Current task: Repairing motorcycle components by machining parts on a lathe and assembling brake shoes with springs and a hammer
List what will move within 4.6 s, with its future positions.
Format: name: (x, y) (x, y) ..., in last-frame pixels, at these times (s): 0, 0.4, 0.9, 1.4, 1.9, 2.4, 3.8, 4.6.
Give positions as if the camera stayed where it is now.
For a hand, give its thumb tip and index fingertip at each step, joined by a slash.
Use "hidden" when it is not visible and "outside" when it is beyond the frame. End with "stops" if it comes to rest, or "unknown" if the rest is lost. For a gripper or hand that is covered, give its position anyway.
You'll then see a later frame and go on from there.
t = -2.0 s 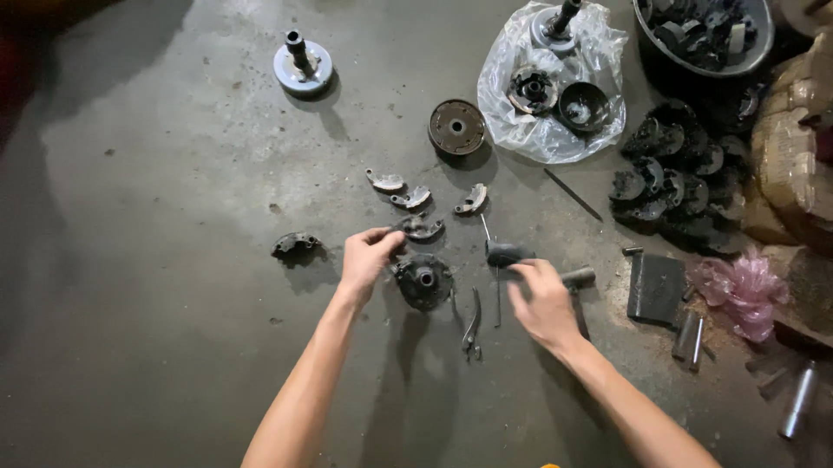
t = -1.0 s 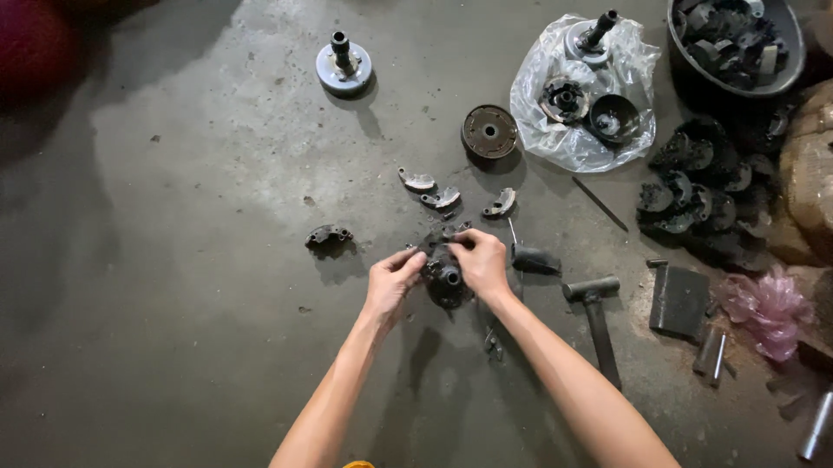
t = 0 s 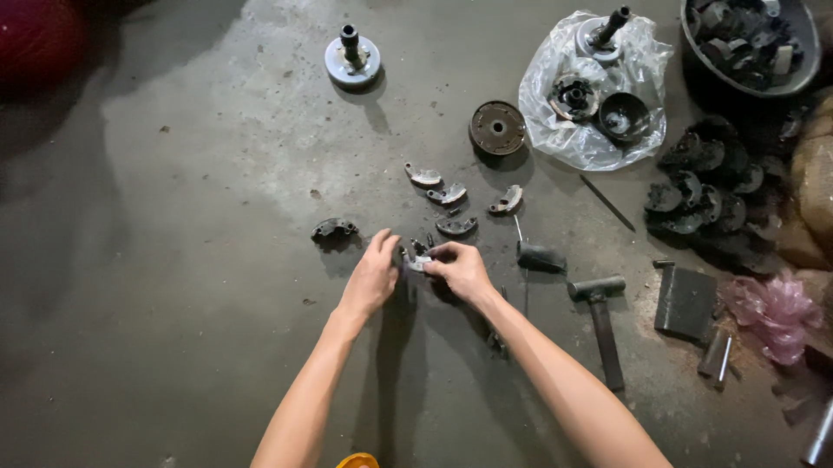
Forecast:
long thin metal rod: (525, 296) (525, 296) (497, 288) (474, 280) (452, 273) (453, 276) hidden hidden
dark curved brake shoe: (418, 260) (402, 247) (420, 256) (428, 260) (425, 260) (425, 261) (366, 289) (366, 289)
left hand: (389, 273)/(396, 238) (404, 254)/(402, 249) (405, 261)/(403, 248) (413, 261)/(415, 248) (416, 262)/(418, 250) (418, 264)/(416, 251) (415, 286)/(420, 279) (427, 270)/(442, 277)
right hand: (423, 270)/(429, 255) (417, 268)/(416, 246) (529, 298)/(546, 299) (576, 302)/(580, 302) (470, 277)/(460, 271) (467, 273)/(458, 270) (433, 274)/(449, 267) (449, 286)/(436, 271)

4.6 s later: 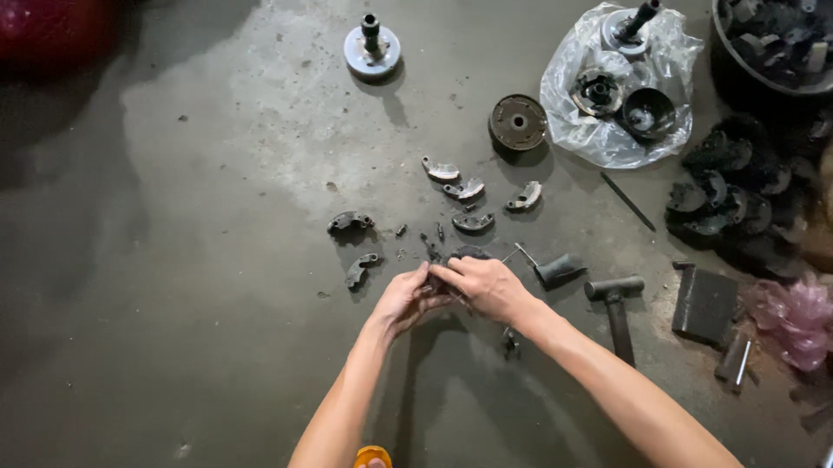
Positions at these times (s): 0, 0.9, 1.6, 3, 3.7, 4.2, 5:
long thin metal rod: hidden (527, 271) (529, 251) (493, 256) (508, 258) (522, 259) (530, 265)
dark curved brake shoe: (436, 270) (422, 257) (420, 264) (371, 267) stops
dark curved brake shoe: (474, 224) (474, 224) (474, 224) (436, 248) (431, 249) (428, 247) (421, 252)
left hand: (428, 262)/(442, 270) (422, 262)/(418, 246) (416, 270)/(408, 260) (417, 250)/(419, 239) (418, 256)/(418, 235) (422, 257)/(419, 233) (414, 258)/(411, 237)
right hand: (449, 278)/(438, 263) (451, 268)/(452, 268) (461, 246)/(466, 244) (492, 252)/(489, 257) (457, 257)/(457, 245) (446, 264)/(447, 260) (467, 244)/(453, 236)

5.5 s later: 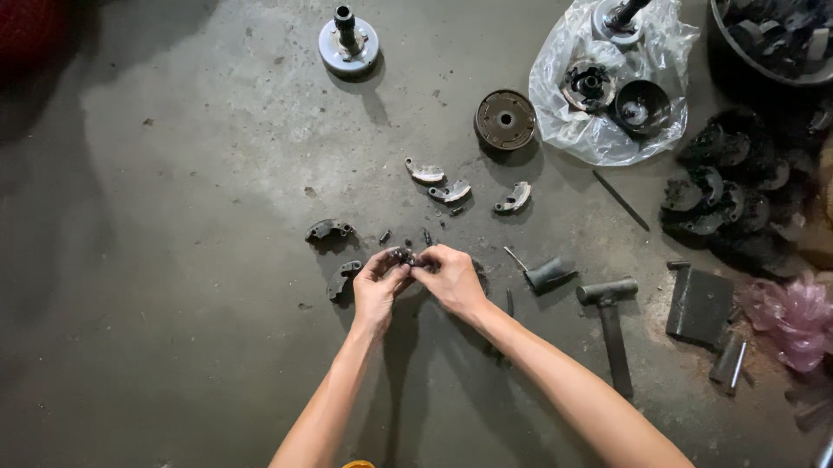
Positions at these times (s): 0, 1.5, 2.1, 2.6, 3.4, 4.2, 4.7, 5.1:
round metal clutch plate with hub: (476, 276) (476, 276) (443, 266) (448, 270) (454, 264) stops
dark curved brake shoe: (405, 257) hidden (365, 253) stops
left hand: (406, 265)/(394, 251) (383, 268)/(375, 245) (441, 291)/(437, 269) (438, 293)/(439, 276) (450, 292)/(446, 275) (444, 287)/(440, 275) (439, 288)/(446, 272) (446, 288)/(447, 271)
right hand: (414, 273)/(418, 265) (510, 256)/(506, 242) (455, 305)/(456, 302) (457, 303)/(458, 300) (464, 305)/(465, 297) (465, 292)/(469, 287) (476, 279)/(478, 272) (467, 287)/(470, 275)

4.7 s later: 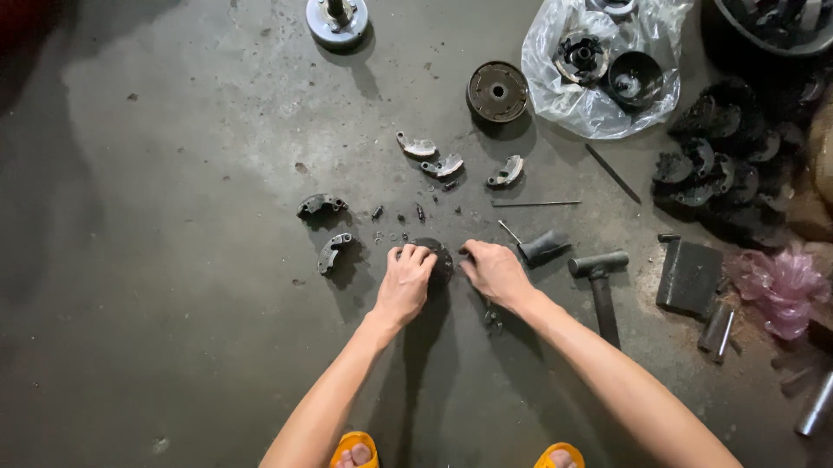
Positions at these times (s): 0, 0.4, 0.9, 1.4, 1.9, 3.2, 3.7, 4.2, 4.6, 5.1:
round metal clutch plate with hub: (433, 261) (435, 260) (449, 245) (459, 271) (433, 281) (403, 268) (412, 257) (348, 263) (350, 236) (448, 235)
short dark metal pin: (669, 238) (669, 238) (669, 238) (669, 238) (669, 238) (669, 238) (669, 238) (669, 238) (669, 238) (717, 195)
left hand: (425, 277)/(431, 260) (432, 277)/(433, 259) (425, 270)/(409, 243) (471, 318)/(428, 237) (448, 330)/(405, 253) (424, 308)/(378, 239) (386, 281)/(395, 287) (321, 269)/(319, 269) (324, 234)/(314, 229) (427, 232)/(422, 235)
right hand: (463, 266)/(465, 258) (454, 274)/(457, 262) (458, 248)/(456, 234) (470, 278)/(471, 259) (439, 262)/(435, 245) (443, 271)/(441, 265) (435, 267)/(441, 262) (527, 324)/(519, 317) (558, 283)/(561, 282) (507, 213)/(509, 206)

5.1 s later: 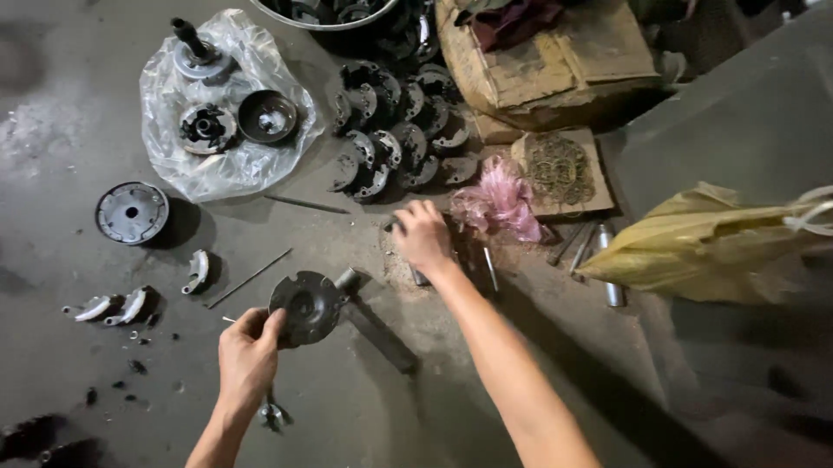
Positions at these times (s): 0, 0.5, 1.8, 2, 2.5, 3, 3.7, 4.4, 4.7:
round metal clutch plate with hub: (305, 308) (353, 284) (420, 281) (423, 275) (440, 257) (421, 262) (416, 258) stops
dark metal hammer: (345, 285) (345, 285) (345, 285) (345, 285) (345, 285) (457, 333) (454, 203) (463, 221) (449, 246)
short dark metal pin: (394, 224) (446, 175) (464, 245) hidden hidden hidden hidden hidden hidden
left hand: (279, 317)/(283, 318) (325, 291)/(330, 288) (406, 277)/(406, 288) (407, 277)/(403, 286) (420, 253)/(416, 263) (408, 261)/(399, 269) (405, 256)/(393, 269) stops
right hand: (401, 224)/(400, 215) (431, 215)/(434, 215) (447, 273)/(445, 257) (452, 264)/(442, 252) (372, 324)/(380, 298) (473, 374)/(461, 368) (452, 225)/(461, 215) (453, 237)/(462, 232) (448, 258)/(456, 250)

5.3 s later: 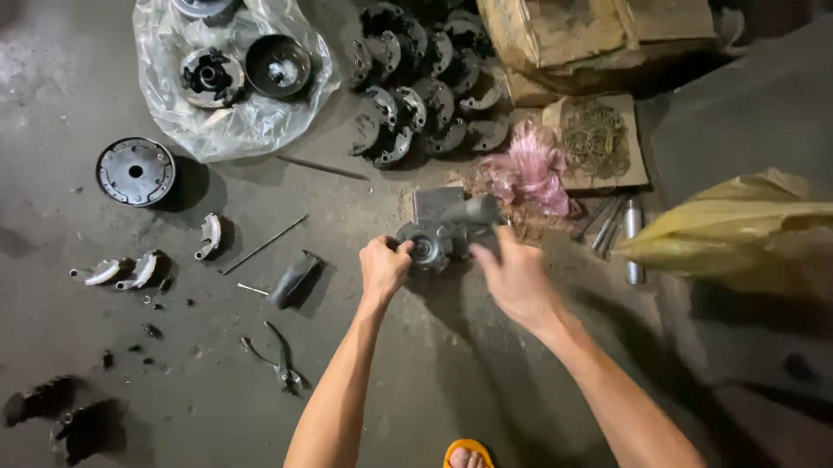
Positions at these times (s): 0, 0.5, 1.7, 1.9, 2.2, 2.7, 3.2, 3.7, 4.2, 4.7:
round metal clutch plate with hub: (424, 247) (425, 246) (421, 247) (425, 248) (427, 252) (429, 248) (432, 251) (418, 257) (418, 333) (439, 332)
dark metal hammer: (470, 212) (540, 196) (661, 266) (438, 251) (624, 249) (680, 253) (495, 311) (509, 351) stops
short dark metal pin: hidden hidden hidden hidden hidden hidden hidden hidden (430, 304) (523, 328)
left hand: (410, 243)/(401, 251) (409, 245)/(401, 253) (408, 248)/(399, 258) (414, 248)/(405, 257) (413, 252)/(404, 262) (413, 247)/(405, 257) (414, 251)/(405, 261) (400, 260)/(408, 269) (405, 328)/(413, 340) (421, 348)/(428, 362)
right hand: (476, 251)/(488, 236) (520, 253)/(520, 242) (572, 242)/(552, 247) (457, 276)/(475, 266) (549, 275)/(538, 258) (603, 271)/(595, 242) (502, 336)/(506, 314) (441, 242)/(433, 226) (446, 311)/(441, 302) (506, 347)/(505, 329)

